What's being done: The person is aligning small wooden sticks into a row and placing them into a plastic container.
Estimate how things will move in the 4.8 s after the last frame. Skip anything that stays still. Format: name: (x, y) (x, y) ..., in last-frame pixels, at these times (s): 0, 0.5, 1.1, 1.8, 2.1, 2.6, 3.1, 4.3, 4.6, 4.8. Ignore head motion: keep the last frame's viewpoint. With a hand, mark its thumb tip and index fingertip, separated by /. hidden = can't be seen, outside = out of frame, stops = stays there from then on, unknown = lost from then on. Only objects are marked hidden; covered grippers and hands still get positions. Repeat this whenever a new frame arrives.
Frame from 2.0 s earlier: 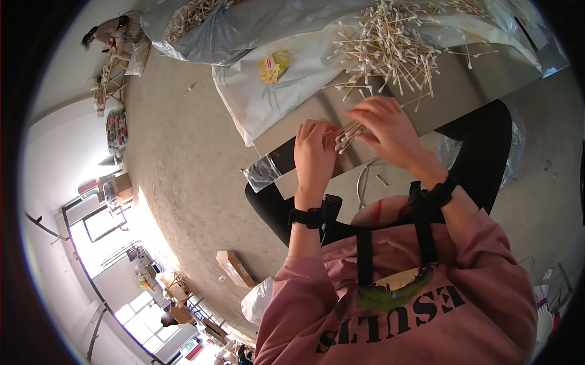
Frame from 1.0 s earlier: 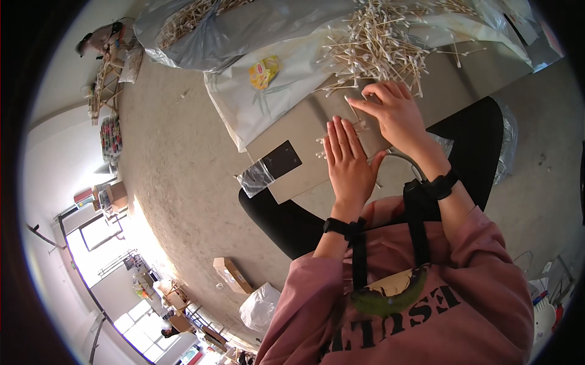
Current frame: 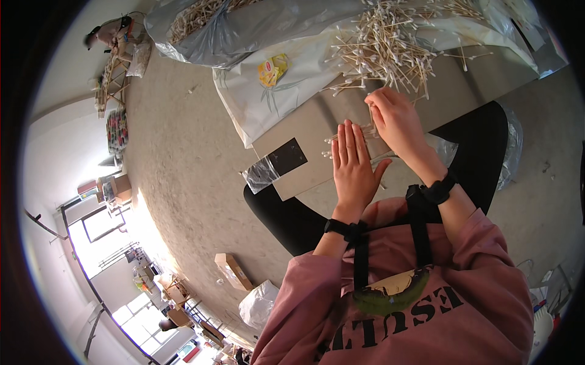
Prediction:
bunch of wooden cotton swabs: (351, 140) (352, 137) (351, 131) (351, 128) (348, 129) (347, 123) (348, 123) (350, 129) stops
single wooden cotton swab: (372, 119) (364, 121) (363, 114) (360, 109) hidden hidden hidden hidden hidden hidden
left hand: (389, 159)/(354, 125) (389, 156)/(350, 125) (393, 149)/(350, 117) (381, 139)/(348, 108) (379, 148)/(343, 117) (387, 133)/(348, 103) (383, 131)/(346, 101) (306, 141)/(290, 124) (303, 137)/(299, 115) (308, 132)/(305, 109)
right hand: (376, 109)/(372, 101) (391, 102)/(378, 82) (393, 100)/(380, 89) (387, 125)/(377, 110) (388, 118)/(378, 106) (389, 117)/(379, 105) (382, 113)/(373, 100) (389, 96)/(383, 85) (381, 99)/(374, 85) (380, 100)/(369, 88)

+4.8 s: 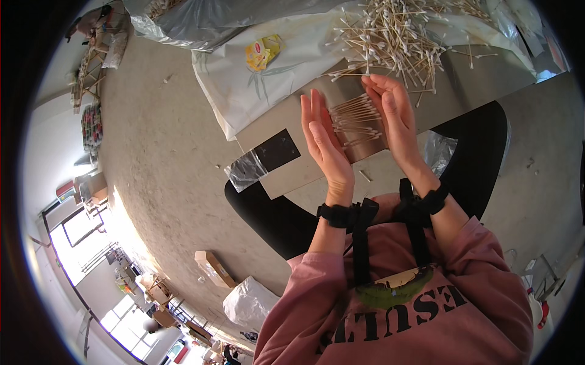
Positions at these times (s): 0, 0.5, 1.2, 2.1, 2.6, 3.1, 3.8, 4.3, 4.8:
left hand: (305, 123)/(299, 97) (352, 139)/(310, 109) (397, 143)/(350, 102) (389, 128)/(341, 94) (299, 128)/(288, 104) (300, 136)/(297, 110) (364, 181)/(359, 154) (362, 175)/(352, 146) (378, 168)/(360, 128)
right hand: (387, 91)/(373, 77) (402, 89)/(384, 75) (410, 89)/(392, 75) (405, 89)/(387, 77) (400, 86)/(376, 72) (407, 90)/(382, 78) (438, 86)/(413, 72) (379, 113)/(381, 108) (374, 118)/(375, 115)

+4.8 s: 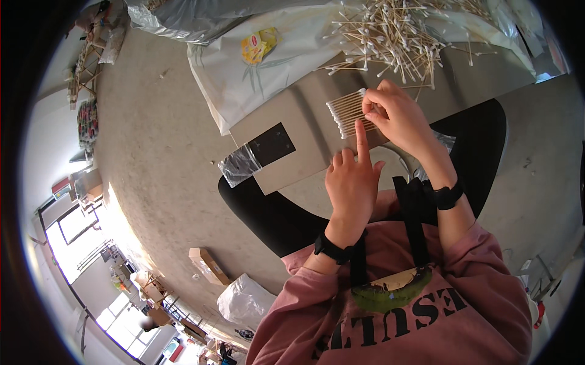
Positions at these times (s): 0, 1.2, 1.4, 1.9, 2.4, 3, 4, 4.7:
single wooden cotton swab: hidden (354, 115) (355, 116) (417, 87) hidden hidden hidden hidden
left hand: (375, 165)/(357, 123) (372, 164)/(355, 120) (372, 164)/(358, 121) (374, 164)/(357, 119) (367, 175)/(357, 135) (345, 174)/(322, 137) (309, 112)/(294, 94) (314, 117)/(304, 93)
right hand: (371, 113)/(373, 110) (371, 109)/(376, 109) (370, 110)/(374, 107) (431, 92)/(430, 83) (492, 184)/(494, 183) (483, 187)/(483, 185) (398, 84)/(378, 72) (395, 88)/(369, 76)

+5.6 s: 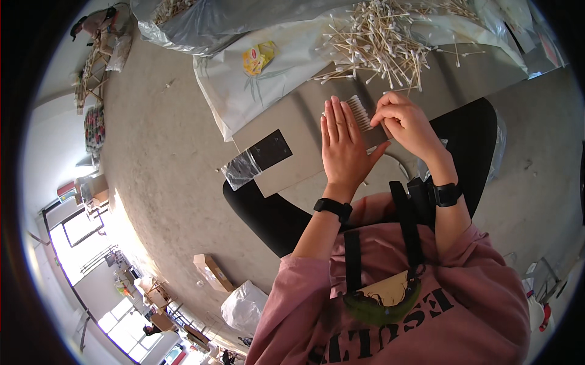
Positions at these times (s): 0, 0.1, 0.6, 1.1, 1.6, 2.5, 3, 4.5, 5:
bunch of wooden cotton swabs: (348, 118) (348, 118) (349, 118) (349, 119) (349, 119) (349, 119) (349, 120) (318, 134) (301, 142)
left hand: (388, 141)/(343, 103) (387, 143)/(343, 103) (386, 141)/(342, 103) (382, 142)/(344, 102) (381, 142)/(342, 103) (381, 141)/(343, 103) (380, 142)/(344, 102) (252, 148)/(257, 125) (260, 150)/(263, 127)
right hand: (385, 119)/(378, 123) (385, 119)/(378, 124) (384, 113)/(376, 115) (383, 112)/(376, 112) (380, 111)/(371, 108) (379, 110)/(368, 104) (380, 107)/(366, 101) (315, 113)/(296, 87) (300, 112)/(285, 89)

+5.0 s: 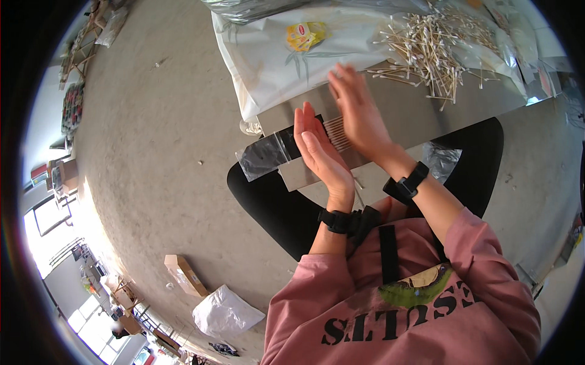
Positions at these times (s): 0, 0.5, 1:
left hand: (299, 133)/(297, 109) (304, 133)/(302, 105) (311, 129)/(310, 103)
right hand: (342, 100)/(333, 73) (401, 111)/(399, 101) (379, 114)/(374, 103)

